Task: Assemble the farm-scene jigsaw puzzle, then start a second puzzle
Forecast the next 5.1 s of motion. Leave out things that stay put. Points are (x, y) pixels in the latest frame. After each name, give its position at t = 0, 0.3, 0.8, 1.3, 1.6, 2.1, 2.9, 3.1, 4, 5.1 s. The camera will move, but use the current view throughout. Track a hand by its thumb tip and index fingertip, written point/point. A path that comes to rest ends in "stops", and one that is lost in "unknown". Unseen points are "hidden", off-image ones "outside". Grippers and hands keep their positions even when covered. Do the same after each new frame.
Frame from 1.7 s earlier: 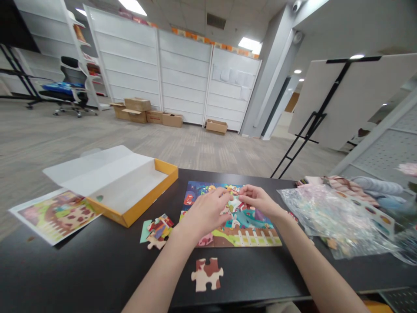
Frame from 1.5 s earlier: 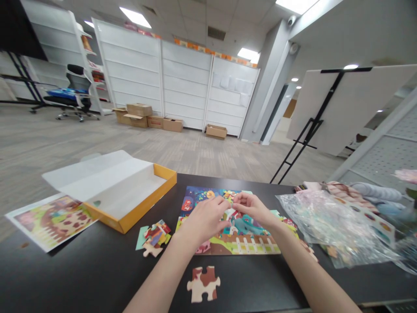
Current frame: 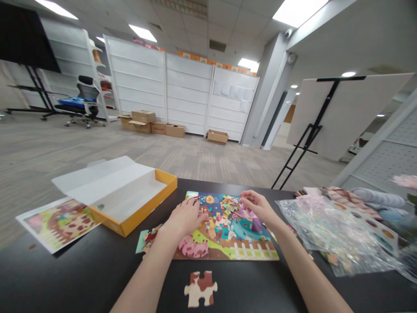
yellow and brown puzzle piece: hidden hidden hidden (231, 204) (230, 203) (243, 193) (262, 201) (269, 205) stops
pale green edge puzzle piece: hidden hidden hidden hidden hidden (233, 210) (233, 210) (233, 209) (227, 206) (253, 184)
left hand: (206, 213)/(200, 205) (207, 213)/(200, 206) (206, 214)/(201, 206) (206, 216)/(201, 208) (206, 216)/(201, 208) (206, 215)/(200, 209) (204, 213)/(199, 208) (199, 209)/(196, 206) (220, 213)/(224, 202) (203, 205)/(204, 205)
right hand: (241, 200)/(240, 198) (244, 197)/(244, 195) (252, 197)/(252, 198) (230, 210)/(230, 204) (233, 206)/(232, 204) (250, 194)/(248, 194) (256, 201)/(255, 201) (234, 212)/(230, 204) (230, 211)/(230, 205) (253, 192)/(255, 185)

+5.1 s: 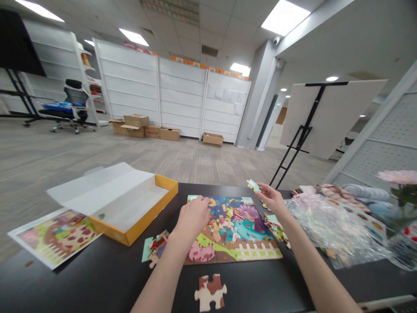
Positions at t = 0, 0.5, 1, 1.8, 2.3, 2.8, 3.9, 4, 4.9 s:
pale green edge puzzle piece: (253, 185) (227, 201) stops
red barn roof puzzle piece: (240, 217) (240, 217) (240, 217) (240, 213) (243, 217) (223, 206) (212, 206) (212, 206) (222, 202)
left hand: (207, 209)/(208, 208) (206, 209)/(206, 207) (206, 210)/(206, 209) (190, 198)/(191, 199) (192, 199)/(192, 198) (213, 216)/(214, 204) (190, 214)/(190, 209) (192, 216)/(190, 211) (184, 214)/(190, 211)
right hand: (254, 193)/(255, 185) (230, 204)/(227, 196) (231, 203)/(227, 201) (237, 218)/(234, 209) (239, 212)/(240, 209) (229, 207)/(229, 202) (222, 216)/(219, 205) (222, 216)/(219, 207) (230, 208)/(229, 202)

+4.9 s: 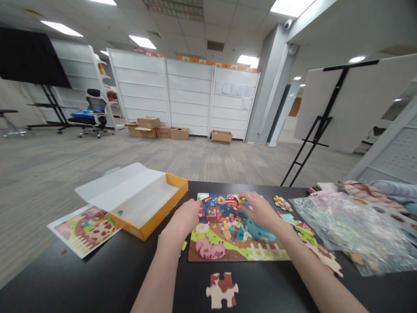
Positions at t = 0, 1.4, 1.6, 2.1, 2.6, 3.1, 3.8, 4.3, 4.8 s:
red barn roof puzzle piece: (231, 200) (221, 202) (220, 203) (221, 204) (219, 204) (218, 203) (220, 203) stops
left hand: (194, 211)/(200, 208) (207, 220)/(211, 216) stops
right hand: (240, 206)/(239, 200) (231, 205)/(229, 200) (230, 207)/(228, 204) (231, 211)/(228, 205) (229, 210)/(223, 207) (227, 210)/(219, 210) (232, 210)/(224, 209) (253, 192)/(247, 189) (244, 203)/(238, 203)

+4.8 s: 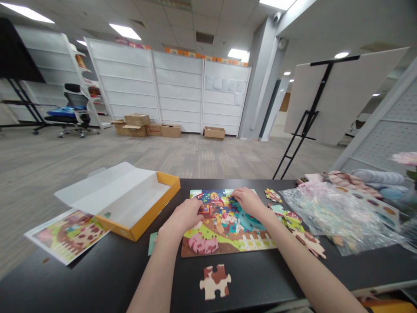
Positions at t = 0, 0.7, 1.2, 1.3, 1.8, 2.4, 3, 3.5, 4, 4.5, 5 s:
multicolored farm character puzzle piece: hidden hidden (275, 198) (274, 196) (251, 192) (220, 199) stops
left hand: (200, 216)/(203, 213) (200, 217)/(203, 213) (202, 217)/(204, 213) (203, 216)/(204, 213) (207, 204)/(208, 205) (217, 209)/(222, 194) (217, 210)/(221, 195) (219, 210)/(222, 196) (214, 195)/(215, 188) (214, 194)/(213, 189) (219, 200)/(219, 195)
right hand: (237, 197)/(231, 198) (272, 191)/(276, 191) (274, 201)/(278, 198) (273, 199)/(276, 196) (252, 191)/(249, 187) (230, 200)/(229, 197) (231, 192)/(228, 196) (231, 191)/(229, 195) (226, 216)/(220, 201) (223, 207)/(225, 208) (220, 206)/(219, 202)

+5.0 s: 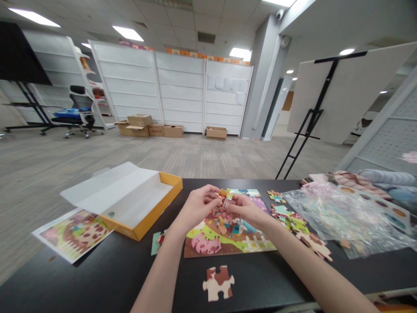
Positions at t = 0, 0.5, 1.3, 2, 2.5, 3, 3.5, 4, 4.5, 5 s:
multicolored farm character puzzle piece: (222, 200) (225, 203) (214, 203) (223, 210) (221, 214) (222, 213) stops
left hand: (222, 200)/(222, 195) (219, 204)/(222, 200) (210, 206)/(211, 195) (222, 218)/(225, 205) (213, 217)/(216, 210) (212, 218)/(214, 218) (214, 217)/(217, 218) (217, 216)/(216, 222) (219, 216)/(222, 208) (222, 216)/(221, 211)
right hand: (223, 207)/(222, 202) (230, 202)/(232, 200) (227, 224)/(223, 219) (233, 217)/(229, 206) (231, 227)/(230, 216) (236, 219)/(229, 211) (235, 219)/(223, 213) (233, 217)/(222, 213) (228, 217)/(221, 210) (228, 217)/(224, 206)

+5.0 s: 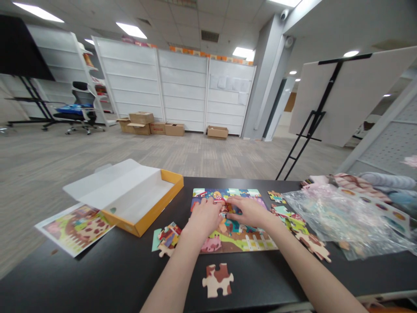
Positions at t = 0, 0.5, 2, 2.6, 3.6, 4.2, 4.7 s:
red and teal puzzle piece: hidden hidden hidden hidden (252, 202) (242, 210) (236, 208)
right hand: (228, 216)/(224, 205) (228, 219)/(223, 206) (229, 216)/(226, 208) (228, 216)/(225, 211) (251, 208)/(248, 202) (247, 216)/(235, 210) (236, 214)/(232, 209)

